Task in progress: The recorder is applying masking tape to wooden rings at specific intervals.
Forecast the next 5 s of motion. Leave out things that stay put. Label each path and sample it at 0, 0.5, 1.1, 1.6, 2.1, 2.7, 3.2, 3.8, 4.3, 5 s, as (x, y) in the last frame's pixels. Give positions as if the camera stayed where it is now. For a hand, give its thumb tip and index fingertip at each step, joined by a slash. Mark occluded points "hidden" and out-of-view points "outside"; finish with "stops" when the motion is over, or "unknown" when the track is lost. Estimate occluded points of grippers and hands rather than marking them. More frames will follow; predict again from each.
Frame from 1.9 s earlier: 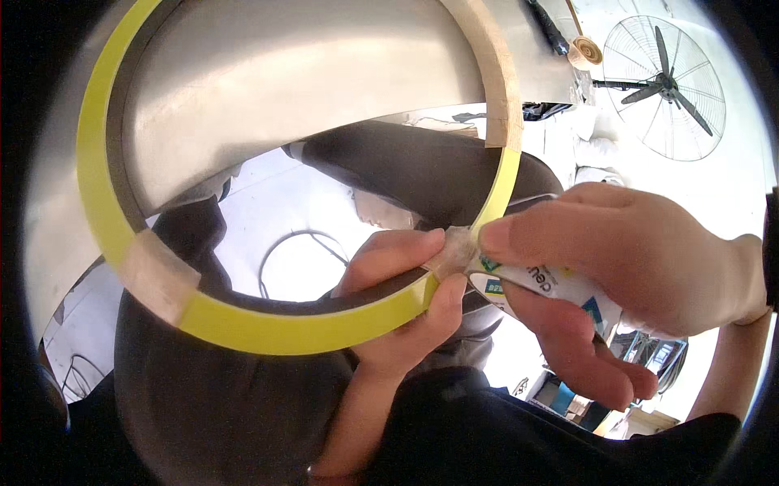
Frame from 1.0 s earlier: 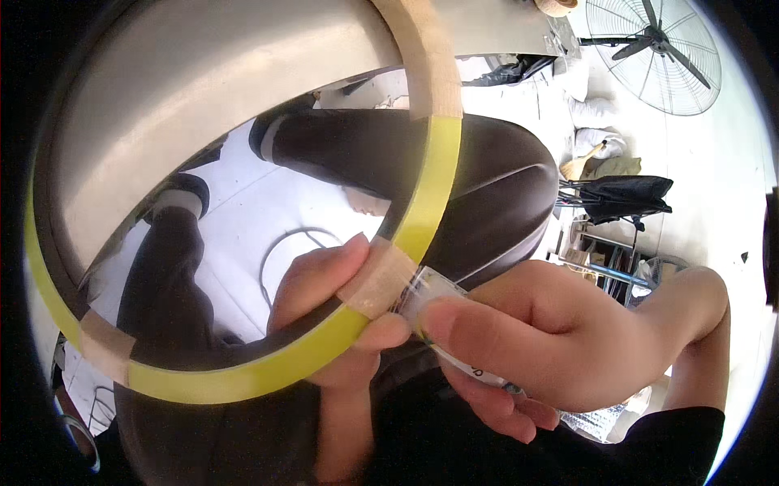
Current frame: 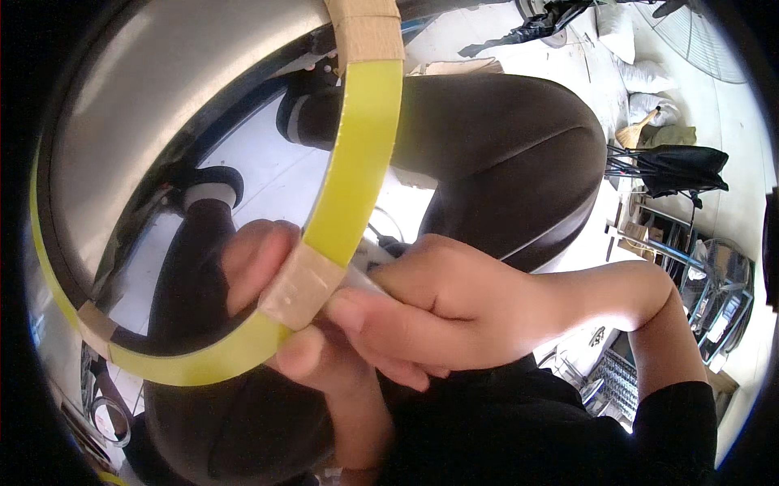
yellow-faced ring with tape patches: (217, 158) (154, 161) (128, 126) (114, 103) (129, 97) stops
clear tape roll with white printed core: (371, 267) (309, 251) (296, 245) (265, 226) (285, 216) (291, 223) (286, 207) (279, 213) (262, 221) (382, 243)
black-handled knife: outside outside outside outside hidden hidden (362, 279) (348, 256) (408, 250) (474, 206)
left hand: (266, 355)/(257, 238) (199, 291)/(223, 188) (202, 255)/(227, 188) (219, 231)/(200, 166) (274, 205)/(204, 161) (250, 212)/(227, 185) (241, 218)/(223, 194) (235, 216)/(227, 197) (244, 234)/(241, 224) (345, 250)/(332, 238)
right hand: (341, 305)/(405, 370) (348, 236)/(341, 151) (281, 256)/(235, 236) unknown

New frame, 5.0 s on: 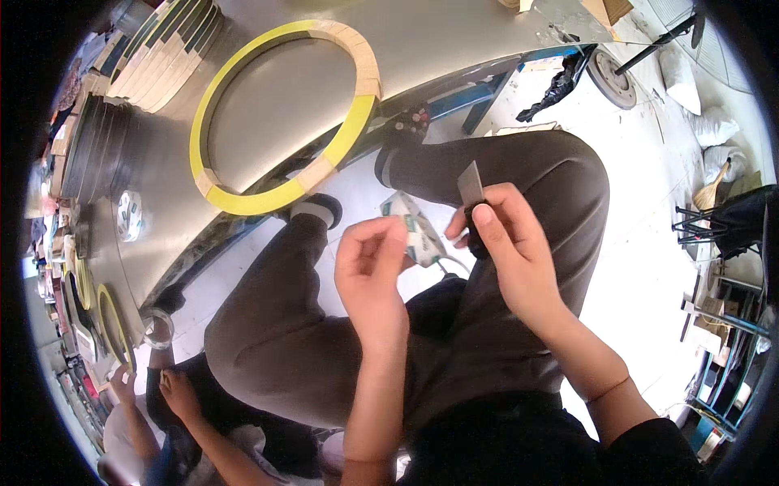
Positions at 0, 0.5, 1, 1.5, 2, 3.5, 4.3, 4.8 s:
yellow-faced ring with tape patches: (285, 117) (285, 117) (285, 117) (272, 114) (219, 161) (278, 133) (282, 120) (276, 133)
clear tape roll with white printed core: (416, 231) (398, 12) outside outside stops
black-handled knife: (475, 209) (481, 123) (481, 53) (478, 5) stops
left hand: (392, 229)/(387, 222) outside (293, 136)/(265, 106) (195, 200)/(158, 139) (132, 229)/(64, 201) (370, 172)/(348, 157) (310, 218)/(293, 188) (274, 239)/(255, 211)
right hand: (477, 198)/(466, 199) outside outside (325, 89)/(285, 22) (236, 104)/(175, 54) (390, 76)/(350, 74) (369, 169)/(339, 146) outside

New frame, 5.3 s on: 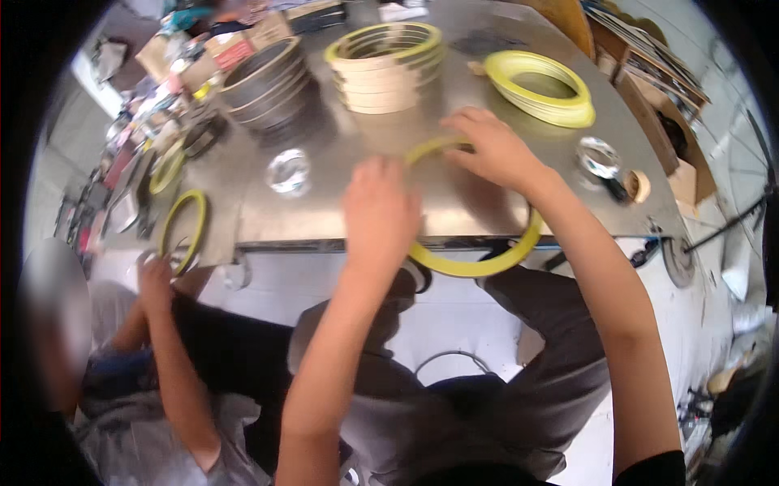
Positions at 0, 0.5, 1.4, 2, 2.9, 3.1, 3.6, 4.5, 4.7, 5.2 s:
yellow-faced ring with tape patches: (469, 207) (491, 208) (457, 224) (463, 222) (469, 223) (467, 223) (458, 219) (491, 220) stops
brown masking tape roll: (637, 186) (637, 186) (637, 186) (637, 186) (637, 186) (637, 186) (637, 186) (550, 309) (509, 338) (475, 348)
left hand: (419, 189)/(402, 168) (442, 155)/(441, 147) (433, 147)/(419, 142) (454, 148)/(443, 138) (451, 152)/(435, 147) (448, 150)/(431, 145) (440, 152)/(429, 138) (573, 363)/(544, 306) (526, 380)/(502, 344) (474, 354)/(463, 331)
right hand: (458, 152)/(454, 128) (471, 145)/(459, 128) (447, 136)/(456, 141) (451, 120)/(456, 127) (459, 153)/(460, 135) (459, 152)/(459, 138) (493, 147)/(493, 126) (585, 307)/(577, 284) (536, 346)/(526, 328) (489, 381)/(491, 335)

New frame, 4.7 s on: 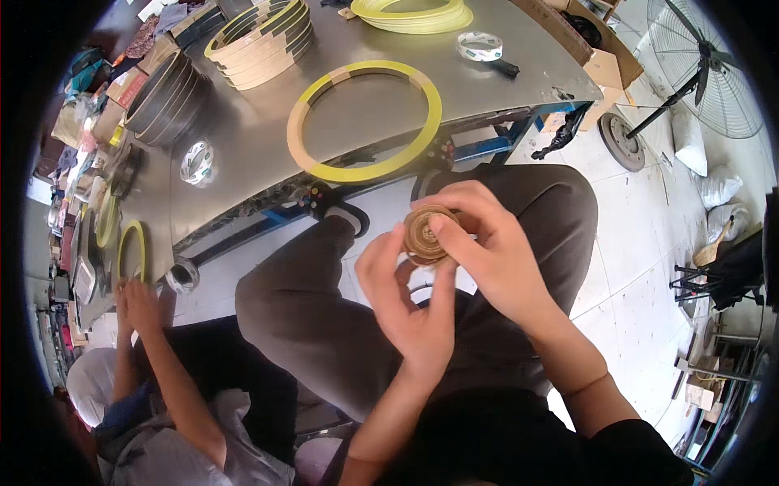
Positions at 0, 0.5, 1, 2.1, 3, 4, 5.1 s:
yellow-faced ring with tape patches: (364, 122) (364, 122) (364, 122) (368, 119) (375, 125) (381, 129) (378, 132)
brown masking tape roll: (430, 233) (399, 253) (424, 231) (417, 202) (405, 201) (400, 214) (414, 224)
left hand: (452, 263)/(401, 227) (387, 252)/(373, 236) (406, 276)/(395, 278) (393, 193)/(384, 165) (391, 168)/(384, 169) (403, 184)/(396, 177) (401, 189)/(404, 178)
right hand: (440, 220)/(426, 207) (416, 278)/(390, 225) (437, 258)/(423, 209) (421, 205)/(423, 177) (397, 208)/(403, 167) (395, 224)/(408, 202) (412, 236)/(416, 205)

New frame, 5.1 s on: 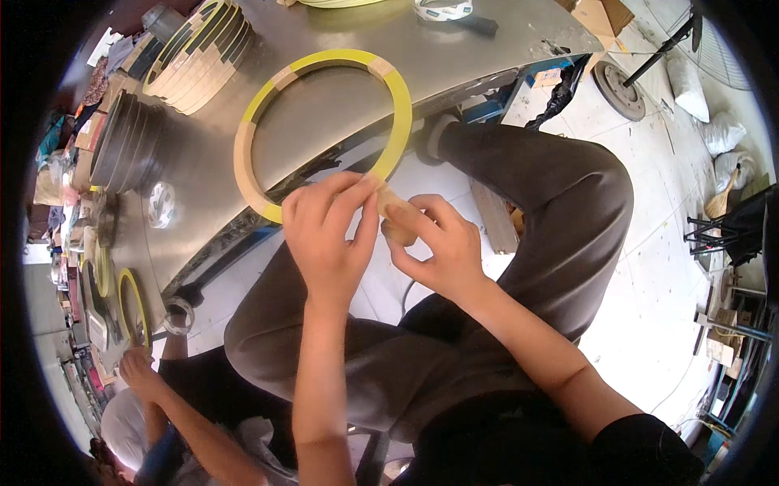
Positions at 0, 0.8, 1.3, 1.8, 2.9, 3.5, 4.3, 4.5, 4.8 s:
brown masking tape roll: (399, 225) (387, 215) (386, 212) (388, 212) (400, 221) (404, 217) (402, 191) (404, 218) (374, 156)
right hand: (397, 243)/(394, 210) (382, 231)/(385, 202) (384, 231)/(383, 196) (383, 226)/(384, 196) (400, 239)/(393, 203) (402, 235)/(393, 191) (382, 206)/(375, 165) (384, 221)/(376, 182) (359, 171)/(358, 139)

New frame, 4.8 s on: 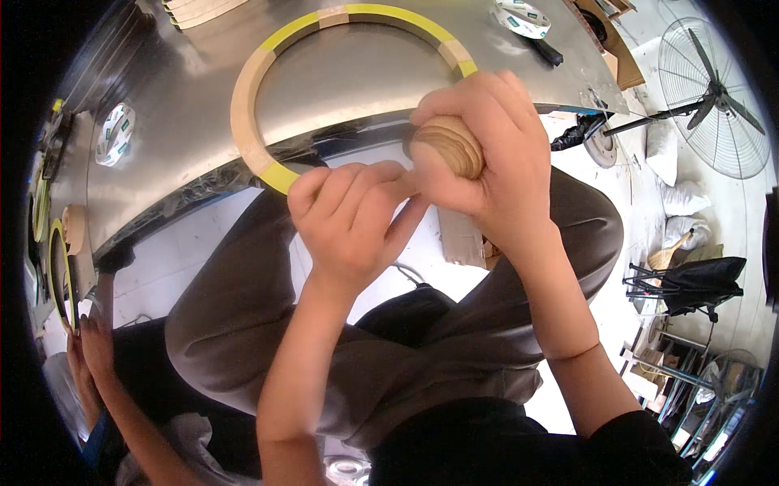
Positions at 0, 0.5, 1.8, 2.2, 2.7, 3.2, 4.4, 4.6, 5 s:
brown masking tape roll: (448, 148) (466, 233) (444, 142) (460, 270) (427, 129) (395, 126) (383, 170) (404, 214) (403, 210)
left hand: (418, 191)/(406, 185) (415, 197)/(396, 196) (395, 205)/(395, 186) (387, 206)/(403, 184) (408, 198)/(397, 191) (399, 219)/(382, 204) (351, 172)/(385, 141) (367, 204)/(392, 178) (365, 226)/(393, 197)
right hand: (419, 158)/(436, 120) (426, 240)/(449, 184) (418, 135)/(428, 115) (429, 282)/(452, 210) (400, 125)/(411, 105) (367, 126)/(406, 131) (460, 197)/(481, 178) (397, 242)/(433, 210) (392, 240)/(410, 212)

